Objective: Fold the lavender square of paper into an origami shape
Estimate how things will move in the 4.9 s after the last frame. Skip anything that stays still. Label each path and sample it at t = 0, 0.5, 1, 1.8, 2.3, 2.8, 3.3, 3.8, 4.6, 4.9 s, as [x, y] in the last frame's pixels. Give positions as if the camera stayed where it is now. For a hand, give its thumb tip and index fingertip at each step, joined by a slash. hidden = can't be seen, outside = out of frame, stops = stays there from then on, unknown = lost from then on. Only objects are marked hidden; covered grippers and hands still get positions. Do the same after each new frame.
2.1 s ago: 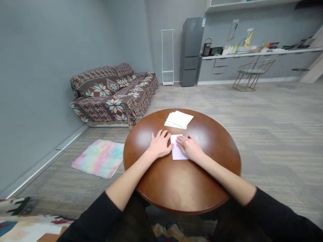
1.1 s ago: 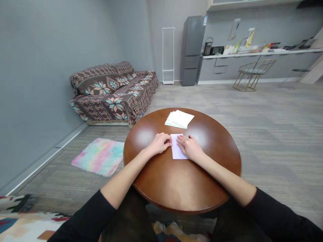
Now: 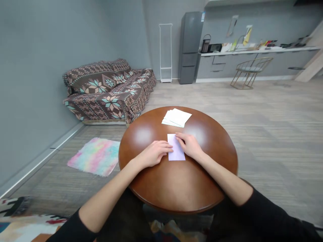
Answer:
lavender square of paper: [176, 147] [174, 154] [177, 142] [178, 143] [178, 143] [190, 144] [181, 139] [176, 136] [178, 133] [178, 132]
left hand: [166, 153]/[175, 153] [172, 156]/[173, 153] [179, 144]/[173, 136] [181, 135]/[180, 136] [177, 132]/[180, 133] [178, 133]/[179, 133] [173, 130]/[172, 130] [165, 124]/[165, 125] [174, 133]/[174, 132] [172, 131]/[172, 132]
right hand: [178, 138]/[174, 138] [182, 131]/[178, 133] [190, 128]/[189, 128] [182, 131]/[183, 133] [181, 131]/[184, 136] [177, 135]/[176, 138] [180, 133]/[183, 138] [181, 132]/[183, 138] [183, 129]/[186, 133] [186, 130]/[188, 132]

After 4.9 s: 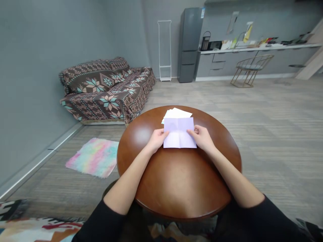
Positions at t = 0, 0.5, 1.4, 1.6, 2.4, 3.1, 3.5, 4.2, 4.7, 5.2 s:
lavender square of paper: [179, 132] [181, 138] [178, 136] [180, 137] [178, 140] [178, 137] [180, 138] [183, 138] stops
left hand: [173, 132]/[173, 133] [172, 136]/[176, 133] [175, 133]/[177, 135] [177, 135]/[178, 136] [177, 135]/[179, 135] [175, 130]/[176, 127] [181, 135]/[183, 133] [180, 135]/[182, 136] [178, 133]/[180, 135] [184, 141]/[183, 139]
right hand: [187, 130]/[189, 132] [190, 133]/[186, 131] [184, 134]/[183, 136] [184, 133]/[181, 135] [182, 137]/[180, 138] [182, 133]/[183, 134] [181, 135]/[183, 137] [184, 132]/[189, 128] [184, 132]/[188, 129] [185, 132]/[190, 127]

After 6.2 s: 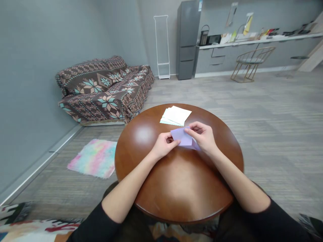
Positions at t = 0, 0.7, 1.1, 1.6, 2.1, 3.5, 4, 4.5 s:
lavender square of paper: [184, 138] [181, 136] [183, 139] [185, 140] [185, 140] [183, 138] [185, 147] [187, 151]
left hand: [183, 141]/[182, 138] [178, 135]/[176, 134] [180, 138]/[178, 136] [182, 140]/[180, 137] [182, 139]/[178, 139] [181, 139]/[176, 132] [176, 133]/[177, 138] [181, 138]/[179, 140]
right hand: [185, 130]/[188, 131] [187, 130]/[187, 130] [185, 132]/[184, 132] [185, 132]/[185, 133] [186, 131]/[187, 133] [186, 132]/[186, 132] [181, 137]/[182, 139] [182, 136]/[182, 137]

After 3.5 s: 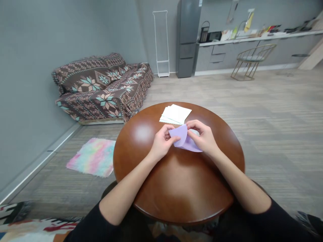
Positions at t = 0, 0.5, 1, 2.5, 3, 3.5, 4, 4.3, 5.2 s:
lavender square of paper: [183, 138] [185, 147] [187, 151] [186, 154] [185, 154] [184, 156] [185, 157] [186, 157] [184, 143]
left hand: [181, 138]/[175, 132] [175, 132]/[177, 138] [181, 138]/[178, 139] [180, 137]/[179, 137] [180, 137]/[177, 135] [181, 138]/[178, 139] [182, 138]/[178, 140] [181, 138]/[179, 139] [179, 134]/[180, 135]
right hand: [186, 131]/[186, 131] [181, 136]/[181, 138] [181, 135]/[182, 137] [177, 139]/[181, 136] [177, 139]/[183, 135] [178, 139]/[179, 143] [178, 140]/[178, 144] [178, 140]/[179, 145] [181, 137]/[179, 137]

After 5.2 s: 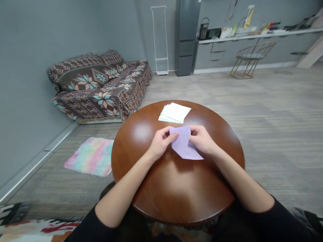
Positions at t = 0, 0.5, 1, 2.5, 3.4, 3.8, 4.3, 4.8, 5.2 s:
lavender square of paper: [184, 143] [180, 141] [179, 145] [172, 145] [172, 142] [174, 136] [174, 135] [176, 132] [177, 131]
left hand: [179, 134]/[179, 134] [178, 133]/[177, 136] [179, 135]/[177, 139] [181, 143]/[175, 134] [177, 140]/[171, 132] [173, 134]/[166, 129] [169, 131]/[166, 127] [170, 127]/[171, 127] [168, 127]/[168, 130]
right hand: [181, 136]/[178, 136] [186, 130]/[183, 136] [184, 136]/[186, 138] [180, 142]/[183, 145] [181, 137]/[182, 140] [186, 134]/[186, 138] [185, 133]/[186, 137] [186, 131]/[187, 134] [187, 127]/[188, 130]

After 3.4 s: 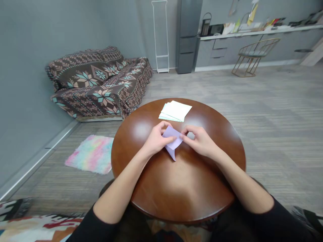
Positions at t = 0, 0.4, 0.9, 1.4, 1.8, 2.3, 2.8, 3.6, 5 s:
lavender square of paper: [172, 141] [175, 135] [174, 134] [176, 130] [178, 129] [180, 130] [181, 131] [179, 136] [178, 126]
left hand: [178, 138]/[171, 130] [173, 133]/[166, 127] [170, 129]/[167, 126] [170, 126]/[171, 125] [168, 125]/[168, 128] [172, 129]/[170, 123] [171, 127]/[171, 127] [178, 136]/[180, 132] [169, 125]/[166, 120]
right hand: [182, 136]/[183, 139] [186, 133]/[187, 136] [186, 131]/[187, 135] [186, 129]/[188, 132] [188, 126]/[189, 129] [187, 127]/[188, 131] [187, 126]/[190, 132] [183, 131]/[184, 129] [191, 123]/[194, 118]

